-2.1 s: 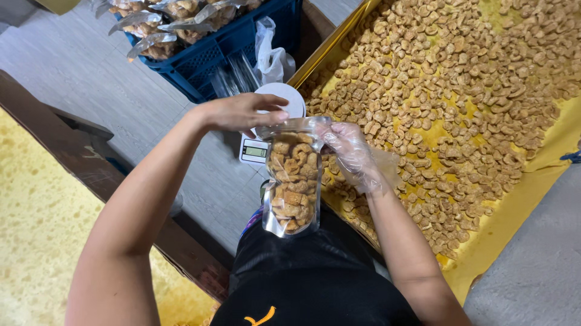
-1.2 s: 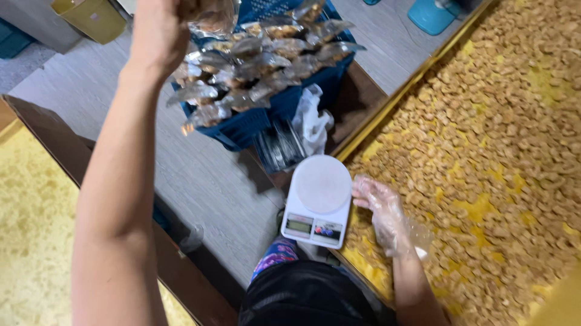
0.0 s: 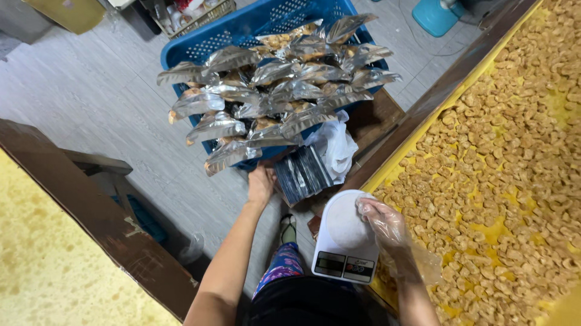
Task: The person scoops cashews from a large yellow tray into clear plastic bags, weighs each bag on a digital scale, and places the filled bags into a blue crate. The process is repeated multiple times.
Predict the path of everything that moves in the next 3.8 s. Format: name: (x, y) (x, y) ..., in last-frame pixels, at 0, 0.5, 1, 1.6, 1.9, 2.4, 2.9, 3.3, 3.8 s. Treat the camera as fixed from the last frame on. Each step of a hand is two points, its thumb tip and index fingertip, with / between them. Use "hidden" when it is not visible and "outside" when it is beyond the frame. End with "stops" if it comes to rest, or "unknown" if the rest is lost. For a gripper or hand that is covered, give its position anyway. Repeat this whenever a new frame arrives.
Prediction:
clear plastic snack pouch: hidden (281, 173) (266, 188) (177, 300) outside outside outside outside outside
left hand: (271, 171)/(271, 164) (281, 175)/(284, 174) (267, 191)/(270, 195) (201, 323)/(192, 321) outside outside outside outside outside
right hand: (364, 208)/(360, 203) (368, 212)/(363, 207) (335, 212)/(328, 205) (201, 321)/(203, 323) outside outside outside outside outside

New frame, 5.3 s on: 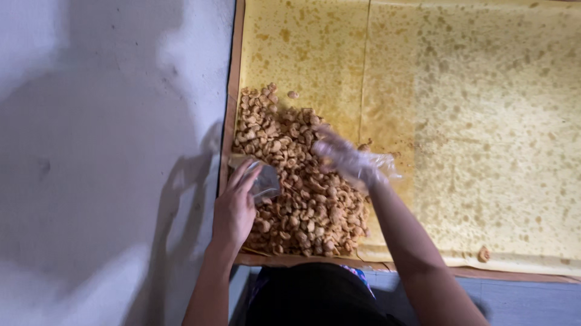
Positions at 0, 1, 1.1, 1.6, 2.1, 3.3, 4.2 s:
clear plastic snack pouch: (259, 179) (251, 181) (251, 182) (305, 168) (312, 163) (263, 197) (261, 177)
left hand: (248, 196)/(259, 167) (235, 196)/(242, 162) (236, 195)/(242, 161) (309, 180)/(299, 149) (316, 181)/(302, 148) (249, 227)/(246, 210) (258, 196)/(251, 162)
right hand: (319, 152)/(321, 131) (293, 171)/(288, 155) (295, 173)/(289, 159) (330, 148)/(322, 132) (330, 138)/(336, 128) (237, 84)/(229, 76) (296, 139)/(295, 122)

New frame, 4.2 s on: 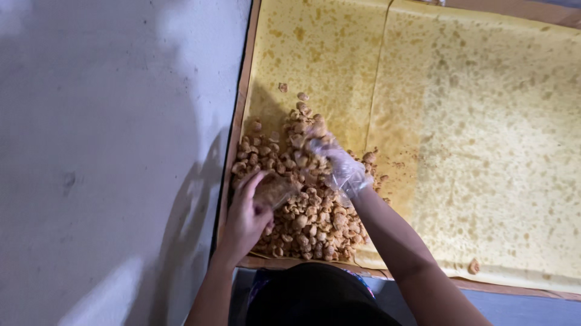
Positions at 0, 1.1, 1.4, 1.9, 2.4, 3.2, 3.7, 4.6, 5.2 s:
clear plastic snack pouch: (274, 191) (328, 173) (321, 176) (305, 192) (272, 195) (307, 178) (327, 175) (300, 180) (302, 189)
left hand: (271, 211)/(265, 174) (329, 179)/(326, 152) (325, 185)/(328, 154) (295, 201)/(303, 172) (260, 212)/(262, 176) (306, 188)/(304, 155) (323, 188)/(324, 159) (287, 193)/(298, 163) (290, 196)/(301, 167)
right hand: (311, 153)/(309, 135) (372, 170)/(344, 143) (380, 177)/(344, 176) (360, 143)/(352, 144) (285, 172)/(296, 159) (354, 161)/(347, 145) (359, 161)/(358, 155) (355, 180)/(354, 175) (325, 188)/(325, 188)

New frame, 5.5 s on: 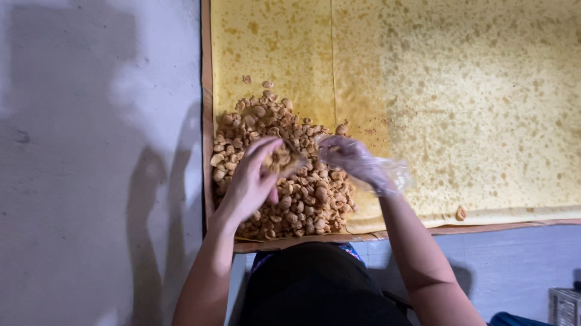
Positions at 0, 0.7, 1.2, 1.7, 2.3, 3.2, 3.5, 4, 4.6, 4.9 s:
clear plastic snack pouch: (282, 160) (301, 161) (387, 190) outside outside outside outside outside outside outside
left hand: (276, 172)/(280, 142) (287, 168)/(296, 142) (370, 189)/(396, 177) outside outside outside outside outside outside outside
right hand: (320, 159)/(316, 151) (369, 174)/(366, 164) (427, 237)/(427, 225) outside outside outside outside outside outside outside

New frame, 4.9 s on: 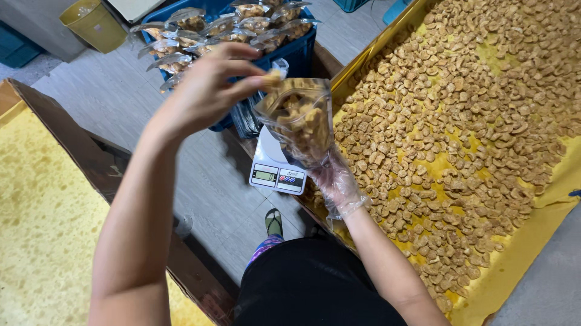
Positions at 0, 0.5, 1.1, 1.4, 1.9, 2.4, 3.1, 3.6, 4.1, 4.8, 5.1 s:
clear plastic snack pouch: (299, 120) (283, 124) (254, 155) (279, 145) (285, 144) (269, 138) (212, 218) (235, 214) (277, 198) (190, 91) outside
left hand: (248, 94)/(249, 91) (147, 252)/(146, 249) (260, 124)/(264, 123) (254, 115)/(256, 112) (281, 123)/(288, 111) (286, 125)/(277, 117) (280, 151)/(272, 144) (288, 147)/(285, 140) (249, 151)/(240, 153) (185, 122)/(205, 110) outside
right hand: (331, 152)/(321, 138) (324, 151)/(315, 139) (321, 150)/(306, 139) (326, 147)/(311, 137) (326, 149)/(311, 136) (312, 165)/(290, 156) (286, 146)/(279, 142) (290, 144)/(286, 148) (305, 144)/(297, 145) (332, 130)/(318, 134) (323, 148)/(318, 147)

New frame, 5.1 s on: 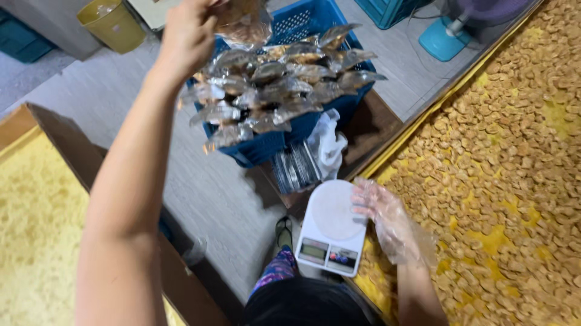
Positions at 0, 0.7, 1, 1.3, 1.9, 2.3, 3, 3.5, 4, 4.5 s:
clear plastic snack pouch: (241, 22) (231, 20) (222, 3) (222, 3) (222, 3) (222, 3) hidden hidden hidden hidden
clear plastic snack pouch: hidden hidden hidden hidden hidden (286, 160) (241, 188) (132, 260) outside outside
left hand: (213, 16)/outside (252, 68)/(254, 38) (300, 154)/(291, 162) (355, 203)/(366, 183) (277, 148)/(269, 143) (287, 161)/(286, 161) (251, 206)/(248, 208) (152, 306)/(146, 291) outside outside
right hand: (370, 190)/(360, 184) (367, 179)/(356, 181) (340, 174)/(344, 164) (371, 196)/(376, 167) (360, 166)/(369, 159) (364, 184)/(369, 177) (246, 198)/(252, 204) (156, 295)/(162, 294) outside outside

